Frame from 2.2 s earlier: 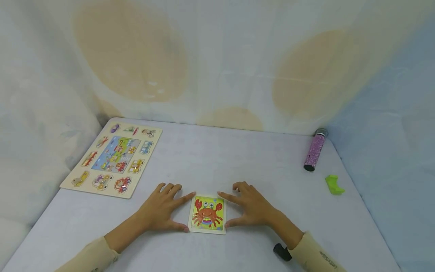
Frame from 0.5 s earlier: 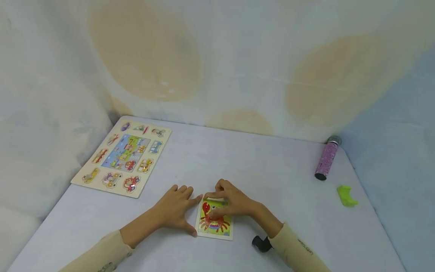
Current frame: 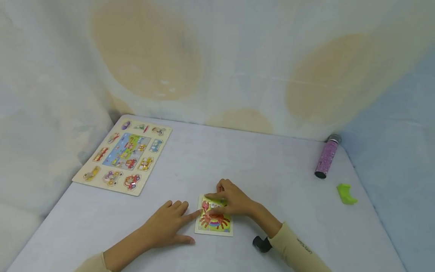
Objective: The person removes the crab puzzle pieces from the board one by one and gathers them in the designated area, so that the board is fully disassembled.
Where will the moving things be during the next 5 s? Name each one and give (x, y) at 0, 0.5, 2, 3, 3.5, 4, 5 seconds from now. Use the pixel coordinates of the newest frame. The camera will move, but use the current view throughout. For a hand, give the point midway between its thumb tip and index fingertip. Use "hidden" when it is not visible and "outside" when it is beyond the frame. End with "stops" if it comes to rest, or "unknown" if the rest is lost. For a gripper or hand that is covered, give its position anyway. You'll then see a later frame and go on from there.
yellow puzzle piece with red claw: (206, 205) (206, 205) (205, 204) (253, 171) stops
left hand: (200, 225) (200, 227) (199, 211) (202, 215) (202, 215) (202, 215) (209, 226)
right hand: (208, 205) (206, 207) (205, 202) (254, 172) (253, 171) (223, 198) (216, 207)

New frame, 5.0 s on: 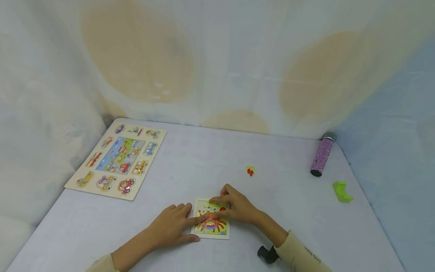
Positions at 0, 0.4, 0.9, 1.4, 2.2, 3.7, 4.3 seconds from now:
puzzle piece with crab eyes: (212, 207) (212, 207) (212, 207) (212, 207) (212, 207) (213, 205) (244, 186)
left hand: (205, 229) (205, 229) (205, 229) (205, 229) (206, 228) (201, 216) (201, 218)
right hand: (212, 209) (207, 211) (209, 211) (212, 202) (219, 209) (216, 205) (246, 187)

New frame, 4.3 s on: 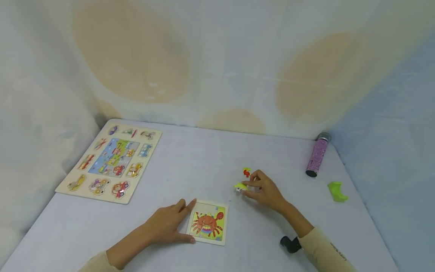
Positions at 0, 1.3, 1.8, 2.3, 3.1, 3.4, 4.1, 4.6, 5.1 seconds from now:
puzzle piece with crab eyes: (241, 187) (259, 172) stops
left hand: (197, 220) (197, 220) (197, 220) (198, 220) (198, 220) (198, 220) (213, 234) (214, 234) (213, 230)
right hand: (243, 189) (263, 171) (235, 193) (224, 215) (223, 213) (226, 212) (223, 211) (227, 216) (224, 213)

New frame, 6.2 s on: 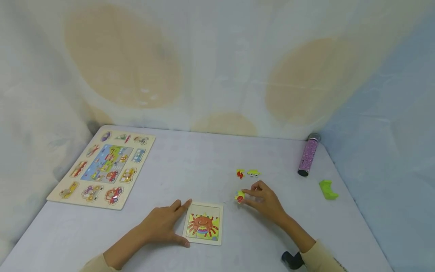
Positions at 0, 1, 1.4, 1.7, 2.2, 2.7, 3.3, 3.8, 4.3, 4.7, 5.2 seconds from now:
puzzle piece with red claw and blue corner: (240, 197) (269, 176) stops
left hand: (192, 222) (192, 222) (191, 223) (190, 236) (188, 246) stops
right hand: (244, 196) (272, 173) (242, 186) (213, 205) (195, 219) (194, 221) (198, 221) stops

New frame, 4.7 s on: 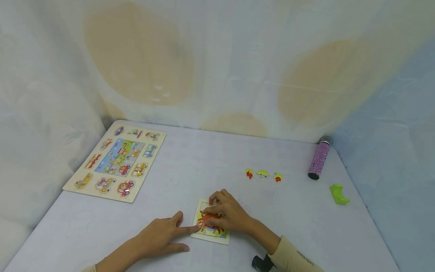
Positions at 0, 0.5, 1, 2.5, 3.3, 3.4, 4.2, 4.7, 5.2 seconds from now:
puzzle piece with crab arm and shell edge: (203, 217) (204, 216) (205, 216) (245, 191) (250, 190) stops
left hand: (197, 239) (196, 238) (195, 218) (201, 216) (201, 217) (200, 217) (206, 244) stops
right hand: (205, 217) (206, 216) (203, 216) (247, 192) (245, 194) (238, 199) (212, 217) (216, 217) (219, 215)

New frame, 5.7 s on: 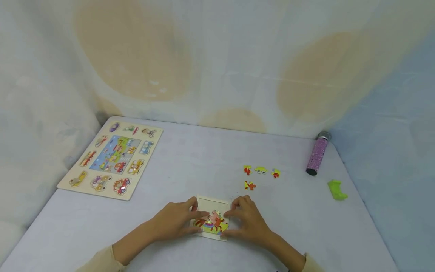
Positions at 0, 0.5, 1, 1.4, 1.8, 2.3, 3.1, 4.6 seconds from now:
red crab body puzzle piece: (213, 216) (213, 212) (212, 211) (212, 212) (212, 212) (212, 211) (208, 212) (234, 201)
left hand: (207, 225) (213, 213) (213, 211) (212, 211) (212, 210) (213, 210) (198, 213) (197, 216)
right hand: (222, 226) (224, 217) (222, 213) (222, 213) (222, 214) (222, 213) (212, 211) (235, 202)

